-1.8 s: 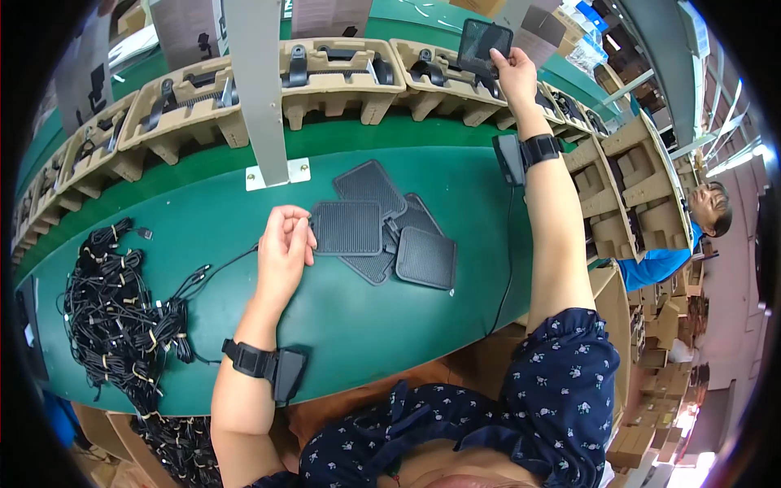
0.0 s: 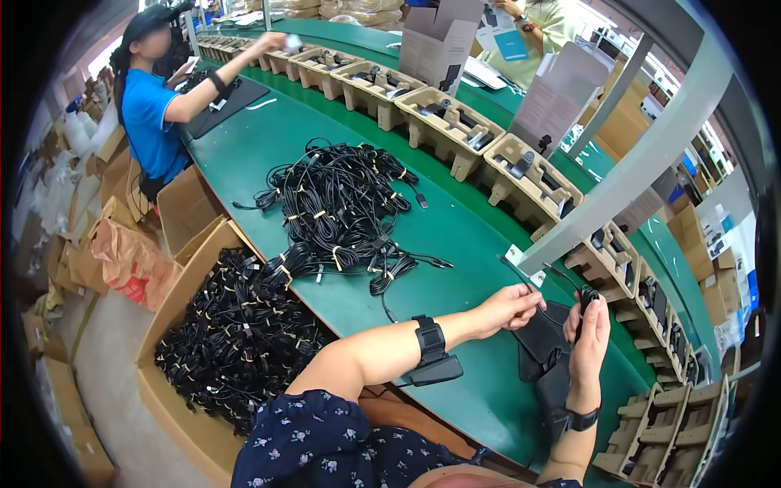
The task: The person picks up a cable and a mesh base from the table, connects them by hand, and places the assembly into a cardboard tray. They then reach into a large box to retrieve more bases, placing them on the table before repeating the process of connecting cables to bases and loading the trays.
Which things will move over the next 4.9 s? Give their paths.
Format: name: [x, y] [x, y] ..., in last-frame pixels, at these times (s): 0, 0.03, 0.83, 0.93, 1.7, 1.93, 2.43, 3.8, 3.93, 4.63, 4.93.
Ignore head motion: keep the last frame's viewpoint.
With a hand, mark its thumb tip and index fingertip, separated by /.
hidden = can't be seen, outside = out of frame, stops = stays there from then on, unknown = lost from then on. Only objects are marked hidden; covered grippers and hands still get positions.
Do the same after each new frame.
black mesh base: [543, 333] [543, 333] [543, 333] [543, 333] [543, 333] [543, 333] [543, 333] [535, 328] [528, 337] [627, 294] [680, 298]
coiled black cable: [588, 300] [582, 302] [631, 327] [655, 319] [664, 286] [658, 281] [660, 289] hidden hidden hidden hidden
left hand: [546, 302]/[548, 310] [545, 303]/[548, 310] [534, 312]/[536, 304] [527, 308]/[531, 299] [520, 308]/[524, 303] [521, 309]/[524, 305] [515, 306]/[519, 304] [514, 285]/[518, 276] [520, 293]/[526, 286] [540, 310]/[538, 321] [538, 314]/[535, 327]
right hand: [590, 299]/[574, 293] [584, 305]/[573, 299] [625, 336]/[633, 322] [651, 327]/[659, 318] [657, 290]/[664, 297] [652, 278]/[656, 289] [660, 286]/[660, 292] [529, 346]/[555, 311] [526, 347]/[550, 319] [629, 307]/[635, 302] [684, 298]/[698, 299]

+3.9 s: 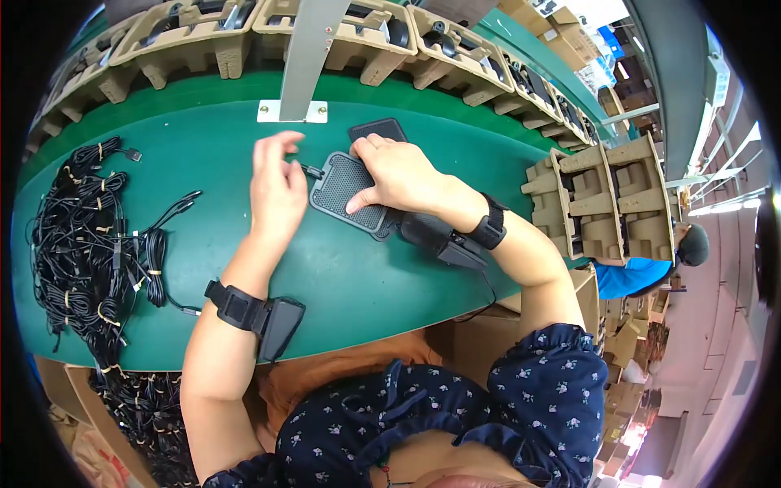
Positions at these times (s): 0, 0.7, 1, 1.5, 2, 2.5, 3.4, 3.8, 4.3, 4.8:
black mesh base: [348, 192] [445, 70] [523, 53] [500, 61] hidden hidden [540, 74] stops
coiled black cable: [154, 266] [154, 266] [154, 266] [154, 266] [163, 274] [209, 207] [349, 184] [517, 65] [487, 45] [475, 51]
left hand: [300, 153]/[301, 140] [334, 156]/[345, 167] [337, 162]/[347, 176] [358, 158]/[366, 169] [352, 162]/[367, 170] [384, 179]/[372, 161] [367, 196]/[369, 174] [331, 169]/[328, 151] [327, 171]/[325, 158] [325, 178]/[327, 163]
right hand: [356, 201]/[362, 151] [462, 83]/[466, 74] [530, 51]/[550, 48] [502, 59]/[520, 62] [198, 262]/[168, 258] [219, 213]/[206, 196] [378, 192]/[363, 152] [514, 71]/[527, 61] [488, 54]/[492, 48] [478, 55]/[483, 56]

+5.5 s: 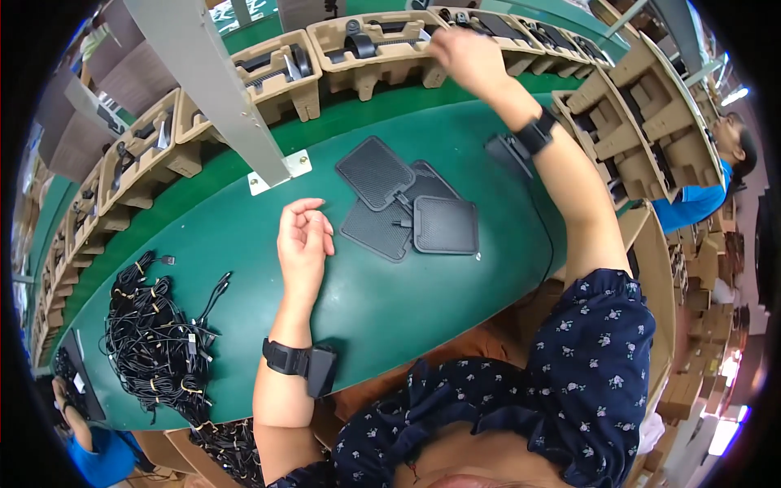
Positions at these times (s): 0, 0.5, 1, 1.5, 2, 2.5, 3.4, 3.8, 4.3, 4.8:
black mesh base: [444, 224] [436, 227] [369, 202] outside [435, 18] hidden hidden hidden [474, 29] [474, 29]
coiled black cable: hidden hidden hidden hidden hidden hidden [202, 273] [317, 145] [357, 166] [336, 209]
left hand: [321, 215]/[323, 204] [320, 216]/[321, 204] [341, 235]/[350, 236] [304, 218]/[305, 205] [330, 211]/[328, 200] [361, 204]/[354, 194] [368, 212]/[344, 192] [344, 208]/[359, 184] [316, 223]/[255, 204] [349, 235]/[369, 213]
right hand: [433, 51]/[440, 44] [456, 240]/[454, 193] [398, 193]/[396, 173] outside [445, 9]/[450, 3] [204, 323]/[184, 332] [218, 277]/[209, 261] [319, 145]/[325, 164] [375, 172]/[379, 159] [348, 216]/[346, 209]

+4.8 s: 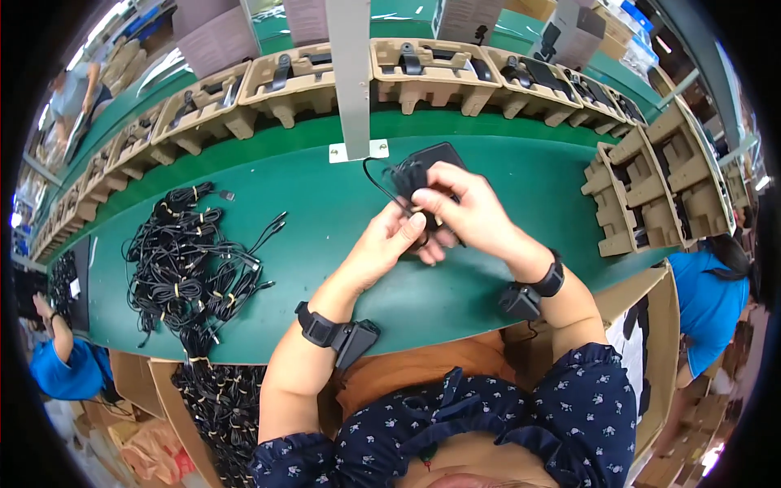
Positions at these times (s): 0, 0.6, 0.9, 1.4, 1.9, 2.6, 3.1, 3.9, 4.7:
black mesh base: [437, 165] [437, 165] [437, 165] [437, 165] [437, 165] [437, 180] [406, 171] [520, 66] [538, 76]
coiled black cable: [412, 189] [424, 246] [507, 96] [512, 58] [516, 63] hidden hidden hidden hidden
left hand: [421, 211]/[435, 203] [425, 244]/[432, 242] [357, 187]/[360, 179] [350, 185]/[352, 181] [353, 186]/[356, 184] [380, 182]/[377, 182] [392, 180]/[395, 179] [391, 189]/[408, 198] [408, 185]/[418, 192]
right hand: [422, 196]/[421, 191] [440, 258]/[421, 218] [516, 103]/[519, 87] [511, 49]/[527, 54] [514, 66]/[523, 67] [447, 180]/[457, 140] [433, 144]/[436, 139] [538, 63]/[542, 57] [457, 81]/[460, 69]

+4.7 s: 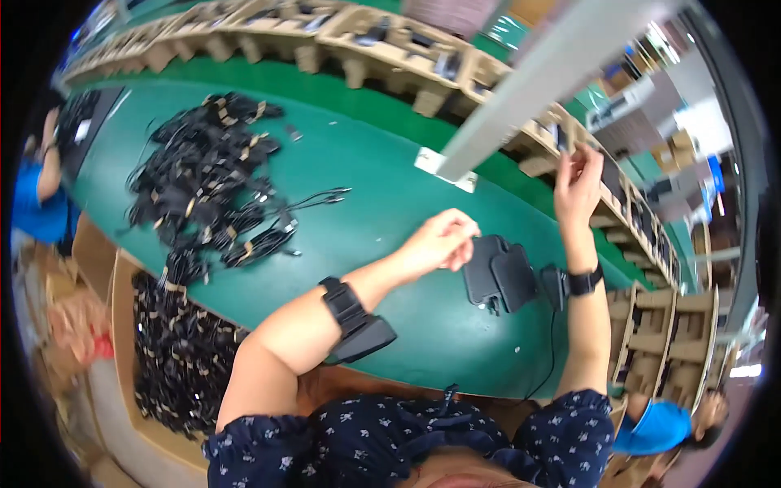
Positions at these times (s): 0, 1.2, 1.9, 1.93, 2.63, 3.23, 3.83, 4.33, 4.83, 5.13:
coiled black cable: [255, 246] [520, 228] [564, 249] [564, 254] [564, 211] [613, 159] [595, 152] [608, 158] hidden hidden
left hand: [473, 224]/[476, 234] [482, 250]/[481, 244] [483, 296]/[481, 291] [482, 295]/[476, 295] [438, 226]/[444, 199] [423, 213]/[430, 196] [419, 214]/[428, 203] stops
right hand: [565, 156]/[573, 147] [520, 224]/[518, 202] [597, 257]/[553, 218] [592, 269]/[552, 230] [563, 221]/[569, 201] [610, 155]/[619, 165] [597, 153]/[601, 150] [607, 164]/[614, 167] [609, 163]/[613, 163] [560, 215]/[575, 200]

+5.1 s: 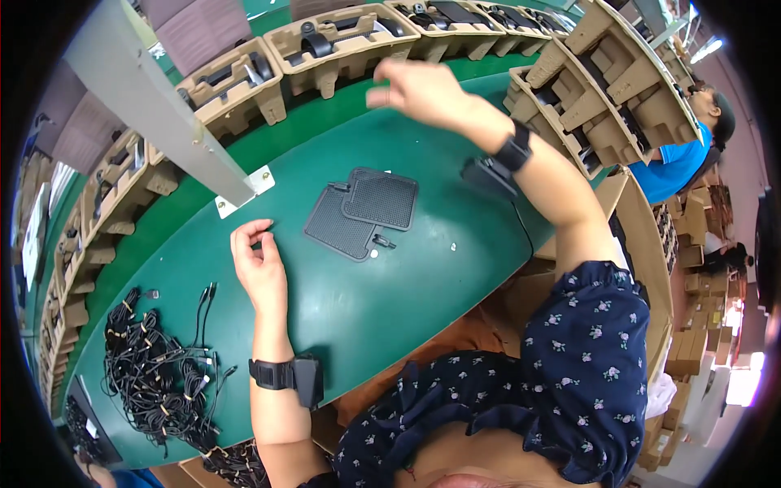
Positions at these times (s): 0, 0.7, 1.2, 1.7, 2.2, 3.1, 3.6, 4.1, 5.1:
black mesh base: [381, 199] [351, 175] outside [378, 20] hidden hidden [409, 16] stops
coiled black cable: hidden hidden hidden hidden [178, 387] [197, 338] [210, 195] [267, 235] [308, 303]
left hand: [269, 236]/[270, 226] [273, 243]/[275, 233] [266, 243]/[269, 235] [272, 232]/[273, 223] [283, 217]/[276, 201] [319, 214]/[313, 197] [286, 226]/[272, 194] [270, 233]/[216, 212] [311, 271]/[334, 269]
right hand: [381, 106]/[386, 79] [396, 154]/[381, 147] outside [375, 9]/[375, 1] [164, 286]/[147, 288] [207, 330]/[202, 310] [226, 175]/[216, 173] [275, 222]/[284, 220] [326, 292]/[279, 264]

